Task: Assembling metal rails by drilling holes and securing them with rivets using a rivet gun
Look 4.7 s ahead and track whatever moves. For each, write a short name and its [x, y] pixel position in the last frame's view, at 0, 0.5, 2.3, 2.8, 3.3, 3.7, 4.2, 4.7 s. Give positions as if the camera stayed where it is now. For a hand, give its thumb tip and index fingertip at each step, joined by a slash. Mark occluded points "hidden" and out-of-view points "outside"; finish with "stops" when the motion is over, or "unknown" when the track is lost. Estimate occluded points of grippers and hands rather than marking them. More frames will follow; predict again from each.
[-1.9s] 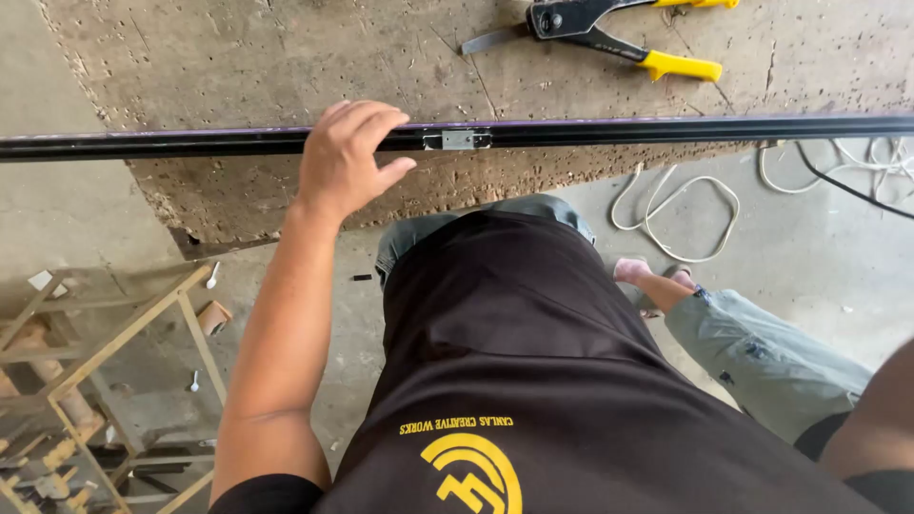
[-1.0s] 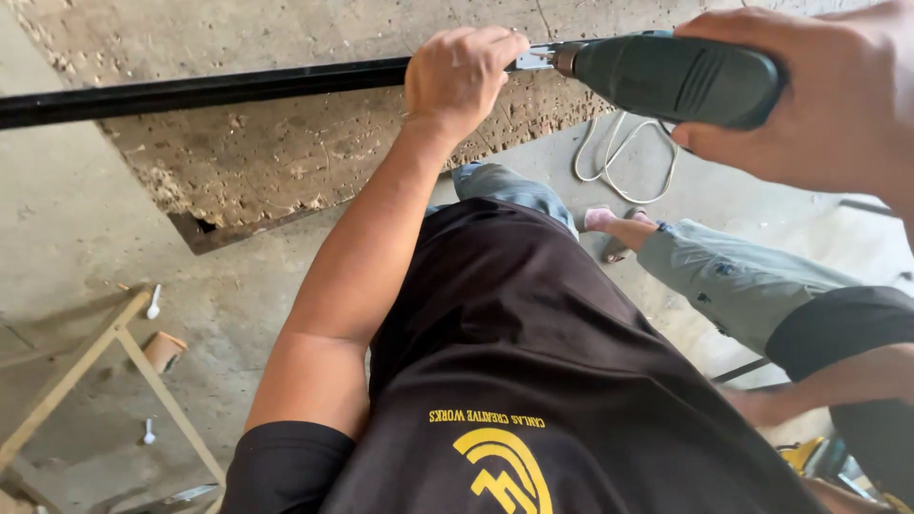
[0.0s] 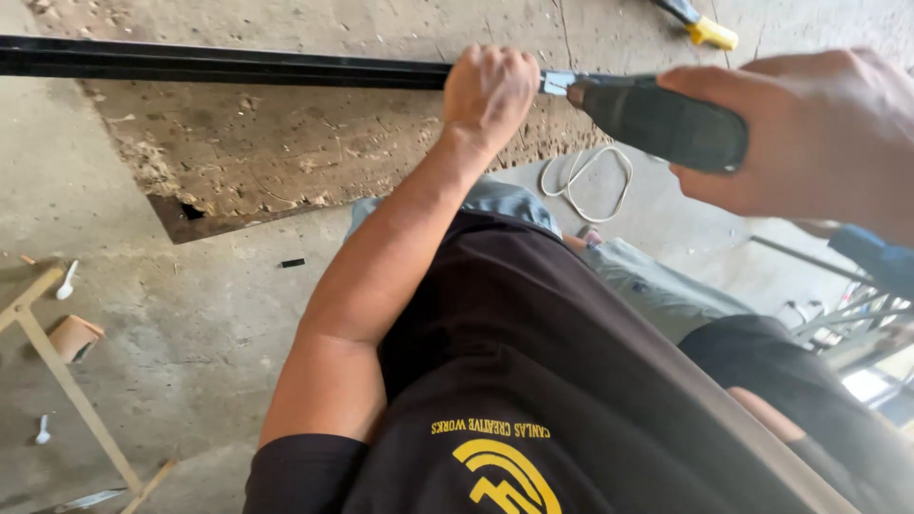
long black rail with purple film and silver insert: [557, 83] [564, 88] [543, 77] [536, 79] [543, 74] [557, 69] stops
teal corded electric drill: [657, 119] [676, 126] hidden hidden hidden hidden hidden hidden
left hand: [520, 75]/[508, 93] [527, 73]/[517, 96] [530, 101]/[528, 71] [565, 99]/[536, 61] [575, 81]/[543, 55] [584, 76]/[550, 46] [575, 70]/[539, 56] [570, 67]/[577, 62]
right hand: [696, 156]/[666, 89] [716, 149]/[689, 77] unknown

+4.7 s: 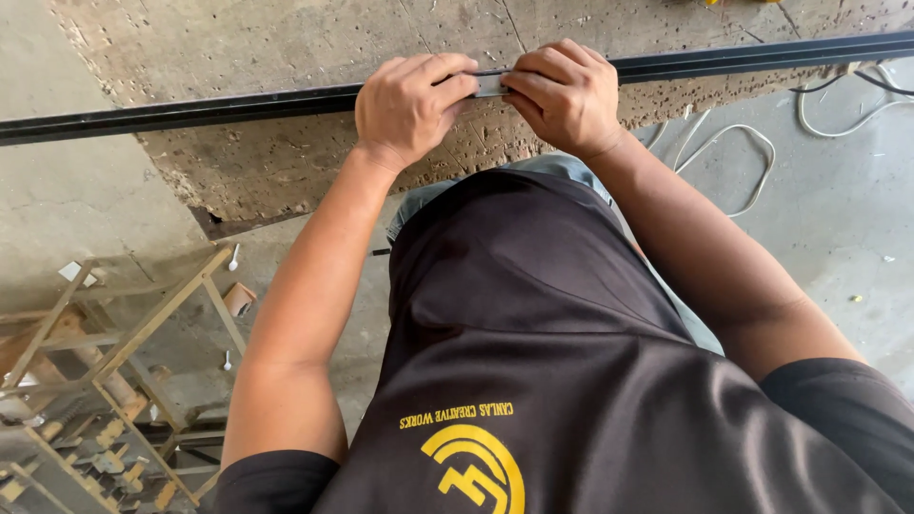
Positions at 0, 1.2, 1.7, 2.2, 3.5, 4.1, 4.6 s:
black rivet gun with yellow handles: outside outside outside outside [589, 188] [494, 163] [557, 151]
left hand: [475, 89]/[477, 83] [475, 90]/[473, 81] outside outside [481, 110]/outside [479, 180]/[518, 62] [475, 111]/[487, 21]
right hand: [495, 86]/[501, 78] [541, 57]/[538, 37] unknown

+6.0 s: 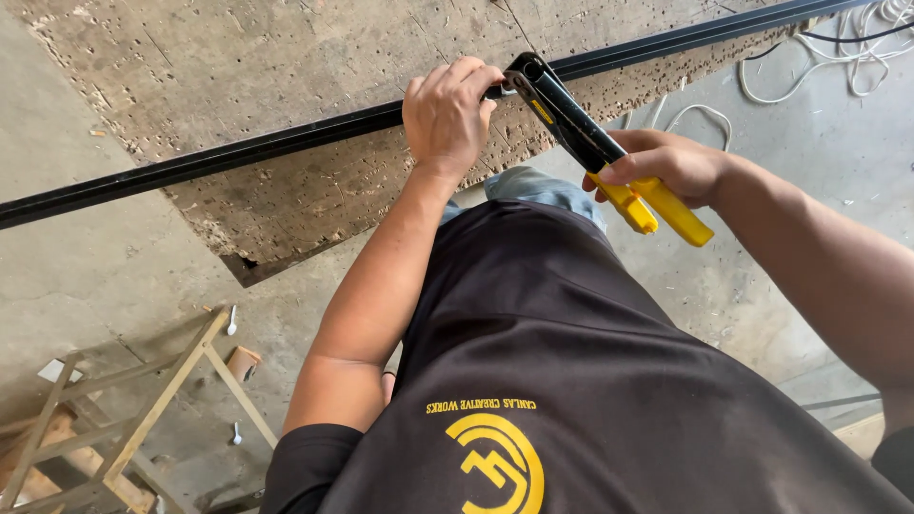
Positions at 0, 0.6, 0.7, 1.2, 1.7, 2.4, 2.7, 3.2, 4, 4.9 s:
black rivet gun with yellow handles: [597, 148] [593, 154] [592, 152] [589, 153] [588, 147] [588, 159] [578, 151] [589, 154] [590, 154] outside
left hand: [493, 97]/[499, 73] [540, 127]/[515, 128] [571, 135]/[566, 143] [571, 97]/[570, 104] [502, 101]/[563, 103] [503, 106]/[567, 115] [505, 105]/[571, 114] [506, 103]/[570, 108] [501, 103]/[567, 109] [634, 143]/[646, 126]
right hand: [609, 178]/[592, 175] [597, 189]/[587, 177] [588, 187]/[577, 174] [610, 230]/[614, 219] [631, 225]/[640, 215] [603, 246]/[604, 228] [598, 232]/[607, 211] [607, 240]/[605, 220] [599, 225]/[607, 209] [795, 34]/outside

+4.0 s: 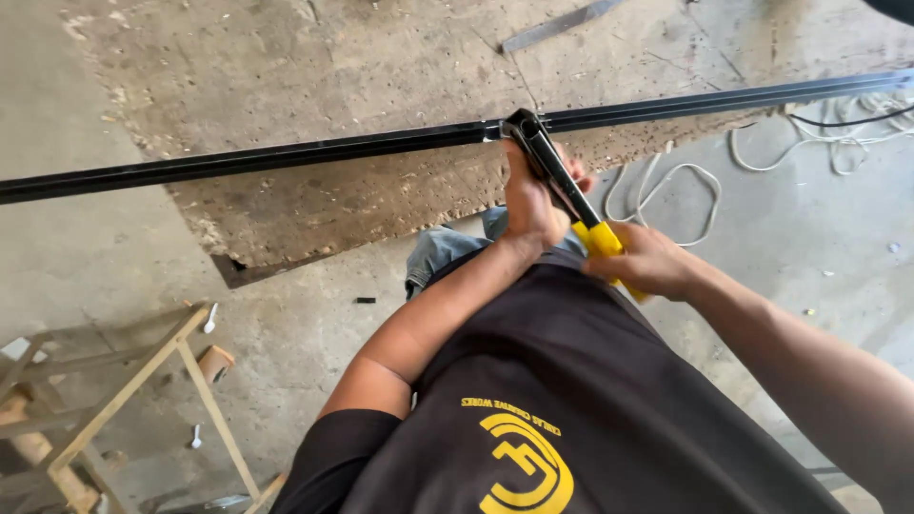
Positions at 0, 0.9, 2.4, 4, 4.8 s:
long black rail with purple film and silver insert: [506, 128] [506, 128] [529, 122] [414, 115] outside
black rivet gun with yellow handles: [571, 200] outside outside stops
left hand: [495, 144]/[554, 157] [609, 196]/[623, 181] [517, 147]/[532, 121] [409, 135]/[399, 104] [442, 16]/outside
right hand: [574, 266]/[584, 252] [758, 118]/[830, 29] [810, 13]/outside outside unknown

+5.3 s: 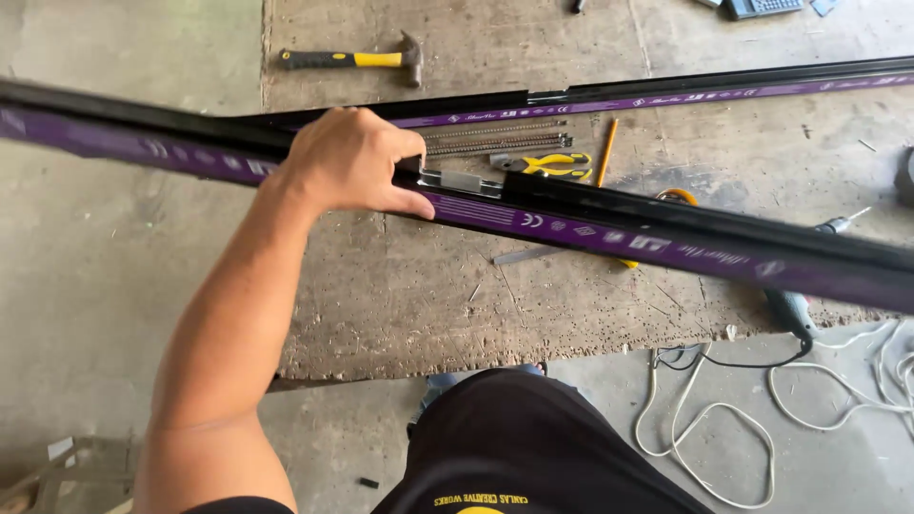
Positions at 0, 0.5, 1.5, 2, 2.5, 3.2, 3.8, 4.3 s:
long black rail with purple film and silver insert: [461, 197] [647, 188] hidden hidden hidden hidden hidden hidden
long black rail with purple film: [547, 103] [547, 103] [547, 103] [553, 102] [536, 123] [502, 295] [459, 346] [461, 339]
left hand: [433, 223]/[395, 176] [525, 117]/[518, 114] [396, 436]/[386, 421] unknown

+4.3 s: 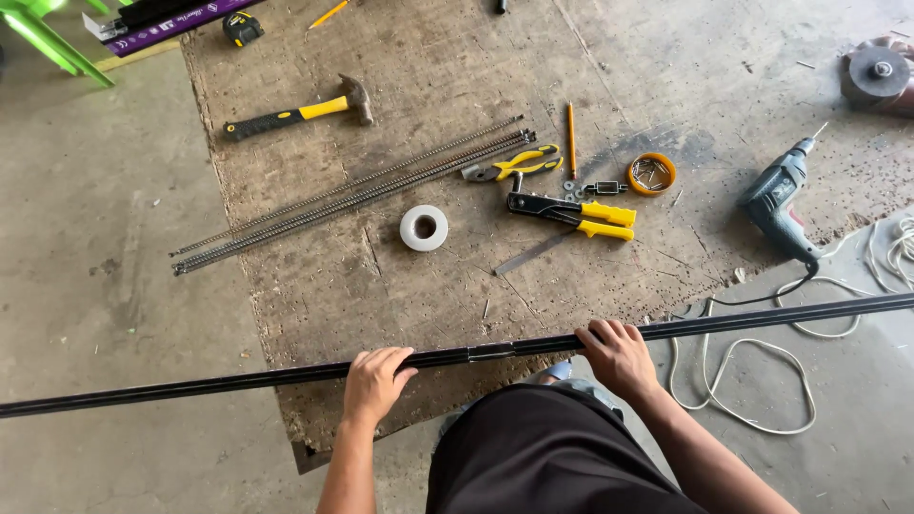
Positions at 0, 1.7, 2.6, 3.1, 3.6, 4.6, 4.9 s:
long black rail with purple film: [490, 351] [444, 355] [451, 356] [462, 336] [476, 330] [478, 342] [481, 339]
left hand: [414, 373]/[410, 349] [398, 383]/[382, 366] [416, 391]/[395, 383] [426, 378]/[406, 370] [438, 369]/[419, 361] [438, 383]/[418, 374] [441, 381]/[420, 373]

